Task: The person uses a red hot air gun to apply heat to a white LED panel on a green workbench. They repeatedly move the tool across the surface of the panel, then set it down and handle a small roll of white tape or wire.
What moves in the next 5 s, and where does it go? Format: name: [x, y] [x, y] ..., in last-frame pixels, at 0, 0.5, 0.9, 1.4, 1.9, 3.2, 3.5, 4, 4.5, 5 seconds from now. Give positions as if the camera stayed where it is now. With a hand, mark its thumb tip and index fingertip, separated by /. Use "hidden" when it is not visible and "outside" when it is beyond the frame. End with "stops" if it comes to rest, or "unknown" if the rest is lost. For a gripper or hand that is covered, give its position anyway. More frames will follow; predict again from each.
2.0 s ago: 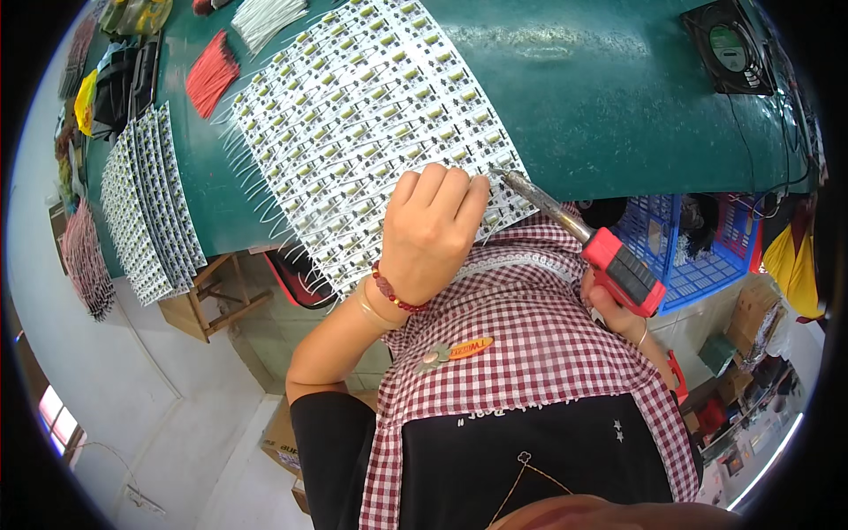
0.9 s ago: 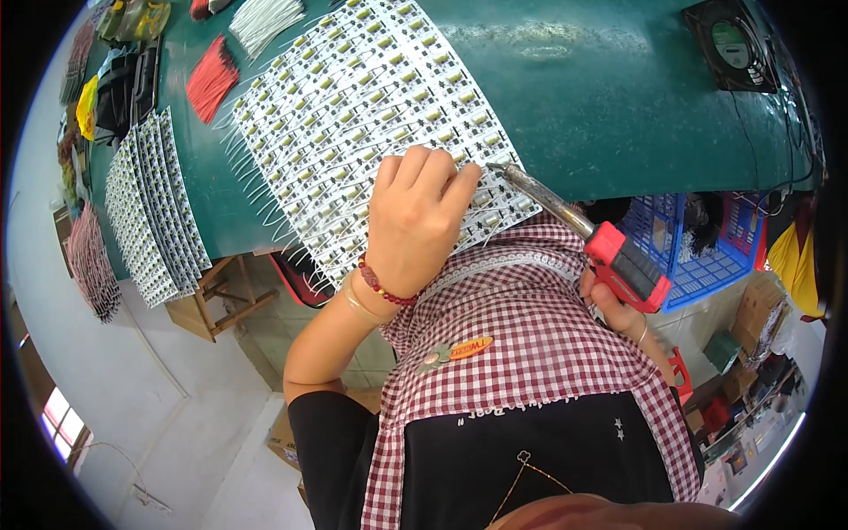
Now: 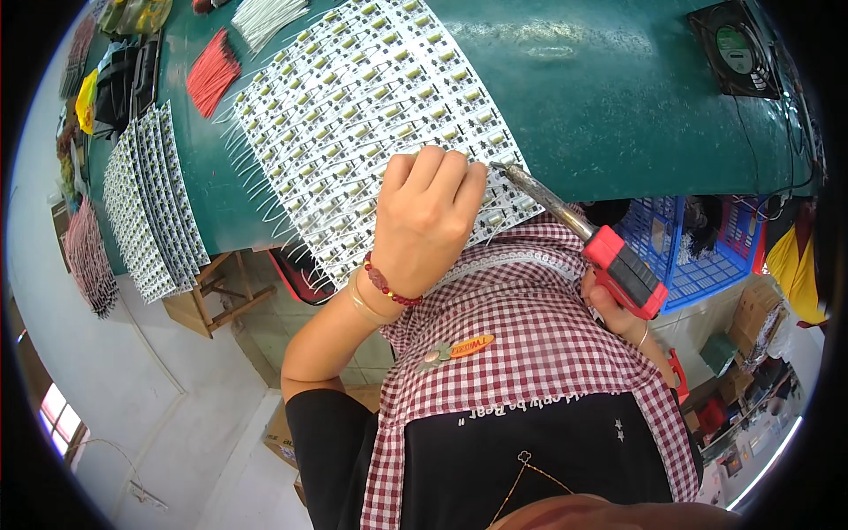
red soldering gun: [607, 248] [618, 247] [633, 235] [614, 227] [605, 234] [608, 225] [603, 223] [601, 225] [615, 223] [611, 225]
left hand: [460, 187]/[478, 169] [463, 189]/[472, 171] [456, 189]/[469, 170] [456, 183]/[466, 164] [458, 180]/[472, 161] [452, 165]/[468, 150] stops
right hand: [584, 294]/[585, 280] [596, 287]/[594, 279] [610, 283]/[599, 267] [599, 283]/[586, 249] [583, 281]/[585, 264] [588, 274]/[586, 273] [584, 278]/[583, 265] [581, 281]/[581, 262] [602, 281]/[588, 266] [602, 284]/[576, 268]

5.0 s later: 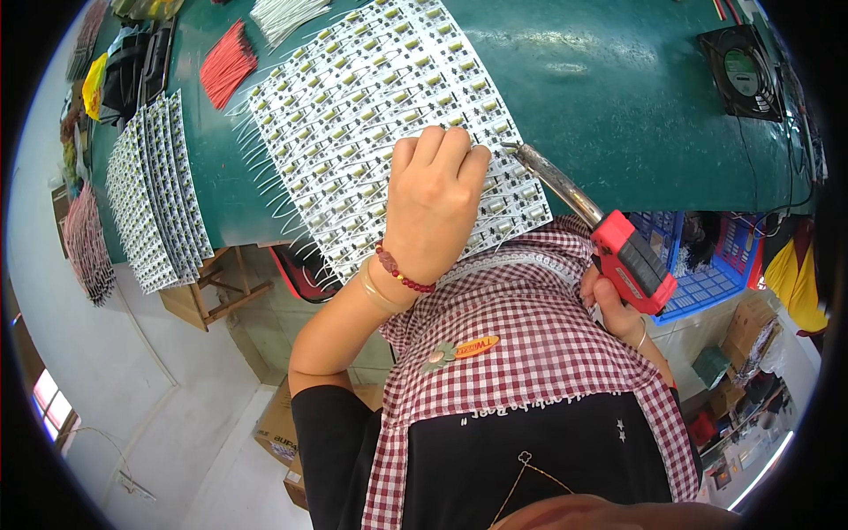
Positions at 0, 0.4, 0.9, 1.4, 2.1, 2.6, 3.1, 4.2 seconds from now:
red soldering gun: [613, 236] [660, 212] [737, 166] [754, 160] [755, 159] [732, 119] [669, 108] [568, 131]
small bunch of short white wires: hidden hidden outside outside outside [618, 145] [610, 189] [552, 201]
left hand: [466, 170]/[482, 156] [455, 169]/[472, 162] outside outside outside [596, 144]/[603, 143] [594, 190]/[593, 183] [529, 208]/[536, 191]
right hand: [602, 292]/[577, 276] [644, 263]/[628, 224] [732, 226]/[702, 178] [747, 215]/[719, 171] [745, 218]/[719, 171] [702, 175]/[698, 129] [620, 194]/[639, 139] [547, 210]/[568, 169]

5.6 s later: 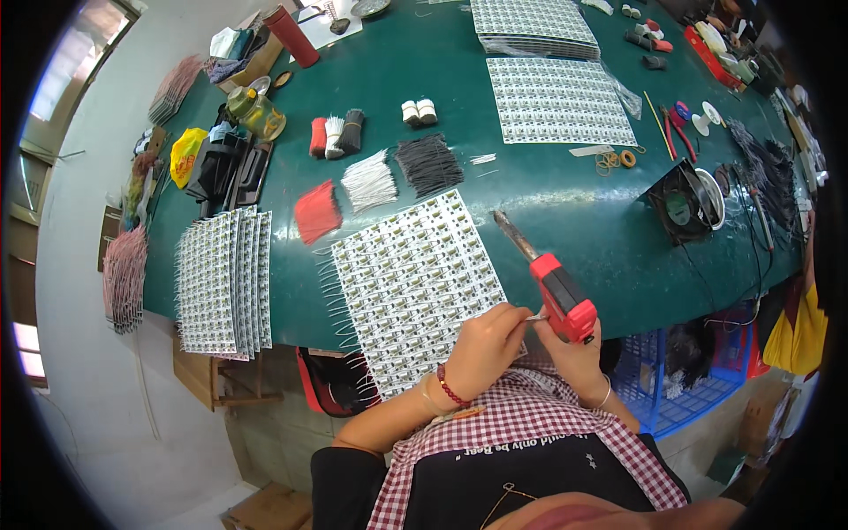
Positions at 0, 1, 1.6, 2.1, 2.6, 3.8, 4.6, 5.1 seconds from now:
red soldering gun: [547, 272] [577, 273] [557, 305] [559, 303] [577, 346] [570, 347] [583, 343] [573, 339]
small bunch of short white wires: [535, 318] [539, 330] [524, 349] [487, 321] [485, 309] [487, 305] [483, 299] [481, 295]
left hand: [524, 325]/[528, 314] [528, 332]/[534, 324] [513, 346]/[521, 339] [468, 333]/[482, 317] [466, 324]/[480, 305] [472, 323]/[479, 307] [471, 321]/[483, 304] [461, 309]/[477, 296]
right hand: [535, 323]/[546, 301] [553, 329]/[560, 300] [530, 355]/[530, 343] [547, 345]/[546, 344] [567, 381]/[568, 363] [563, 373]/[567, 376] [571, 378]/[570, 361] [564, 373]/[565, 355]

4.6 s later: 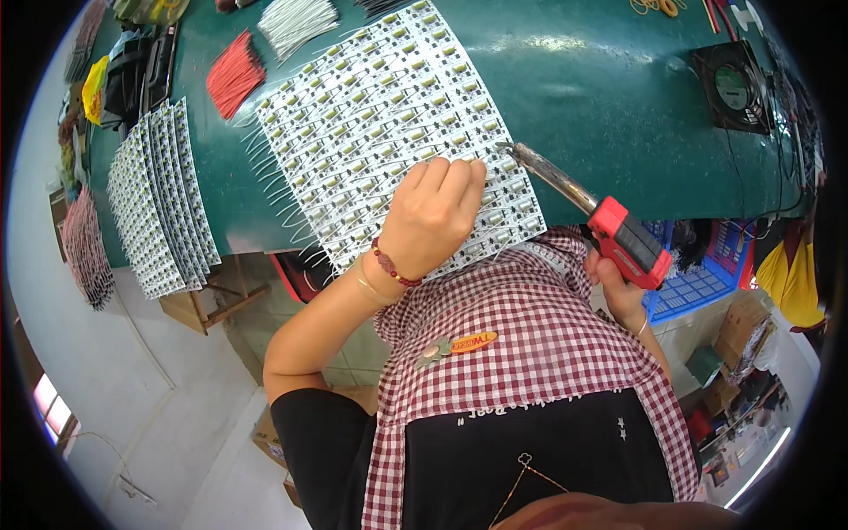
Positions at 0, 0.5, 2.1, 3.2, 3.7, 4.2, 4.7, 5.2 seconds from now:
red soldering gun: [610, 220] [599, 215] [590, 202] [584, 204] [599, 200] [611, 187] [600, 193] [615, 168]
small bunch of short white wires: [480, 155] [476, 150] [476, 138] hidden hidden [449, 136] [462, 143] [529, 216]
left hand: [463, 187]/[481, 164] [448, 170]/[472, 151] [455, 162]/[472, 141] [456, 163]/[470, 140] [454, 162]/[470, 140] [417, 150]/[438, 128] [436, 150]/[452, 127] [505, 210]/[519, 203]
right hand: [592, 264]/[592, 241] [586, 260]/[587, 233] [583, 249]/[579, 233] [578, 249]/[577, 238] [584, 248]/[583, 234] [604, 237]/[591, 203] [592, 239]/[584, 242] [555, 250]/[569, 207]

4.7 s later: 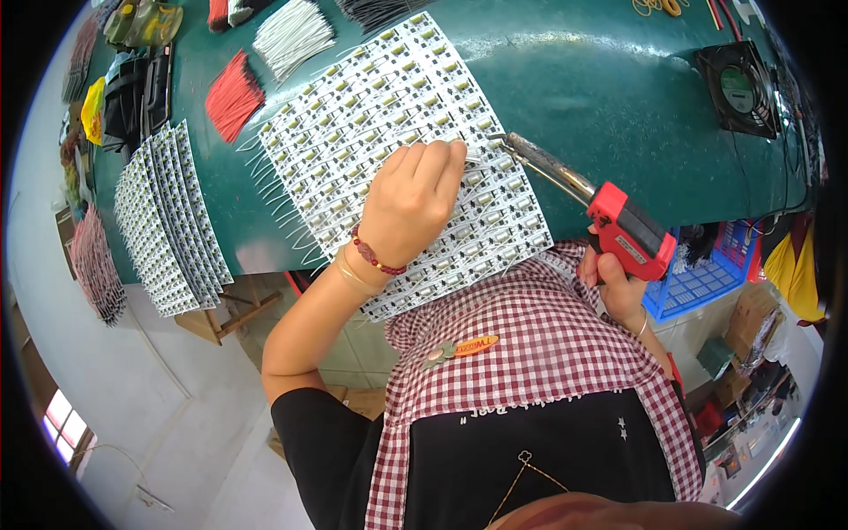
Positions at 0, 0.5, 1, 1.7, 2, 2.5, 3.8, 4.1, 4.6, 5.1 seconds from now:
red soldering gun: [610, 207] [625, 186] [594, 211] [592, 194] [623, 176] [602, 216] [606, 200] [598, 197] [606, 204] [589, 204]
small bunch of short white wires: [470, 162] [537, 237] [549, 258] [541, 252] [509, 222] [477, 153] [479, 158] hidden hidden hidden
left hand: [445, 169]/[461, 146] [514, 231]/[527, 225] [532, 262]/[541, 252] [515, 256]/[526, 246] [479, 221]/[494, 209] [445, 171]/[466, 150] [446, 166]/[471, 145] [452, 164]/[471, 140] stops
right hand: [601, 255]/[593, 256] [563, 269]/[578, 225] [551, 266]/[568, 226] [547, 260]/[551, 237] [573, 244]/[584, 202] [589, 270]/[590, 249] [587, 259]/[589, 244] [582, 256]/[584, 247] [587, 255]/[590, 227] [574, 261]/[576, 243]

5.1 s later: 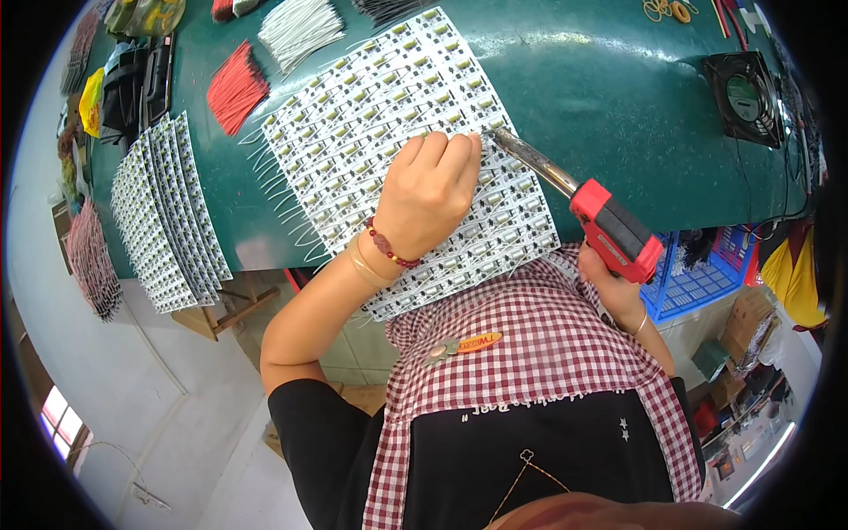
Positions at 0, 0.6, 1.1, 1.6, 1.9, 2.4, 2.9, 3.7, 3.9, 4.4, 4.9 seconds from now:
red soldering gun: [591, 203] [609, 194] [597, 196] [593, 203] [599, 201] [604, 197] [599, 201] [644, 136] [621, 146] [628, 168] [601, 190]
white LED circuit panel with wires: [405, 162] [405, 162] [405, 162] [405, 162] [405, 162] [405, 162] [405, 162] [405, 162] [410, 167] [403, 181] [396, 183]
small bunch of short white wires: hidden hidden [481, 128] hidden hidden hidden hidden [475, 174] [476, 181] [452, 201] [465, 157]
left hand: [462, 159]/[477, 136] [458, 162]/[475, 137] [446, 149]/[471, 127] [453, 148]/[472, 127] [452, 148]/[471, 128] [454, 148]/[470, 127] [456, 147]/[468, 129] [446, 172]/[462, 162] [457, 178]/[470, 169] [438, 199]/[453, 188] [439, 172]/[462, 155]
right hand: [575, 259]/[577, 241] [593, 249]/[594, 225] [583, 250]/[586, 218] [579, 255]/[582, 234] [583, 256]/[584, 236] [585, 252]/[590, 223] [582, 251]/[583, 248] [636, 196]/[612, 161] [620, 198]/[591, 170] [633, 225]/[594, 189] [598, 247]/[587, 209]

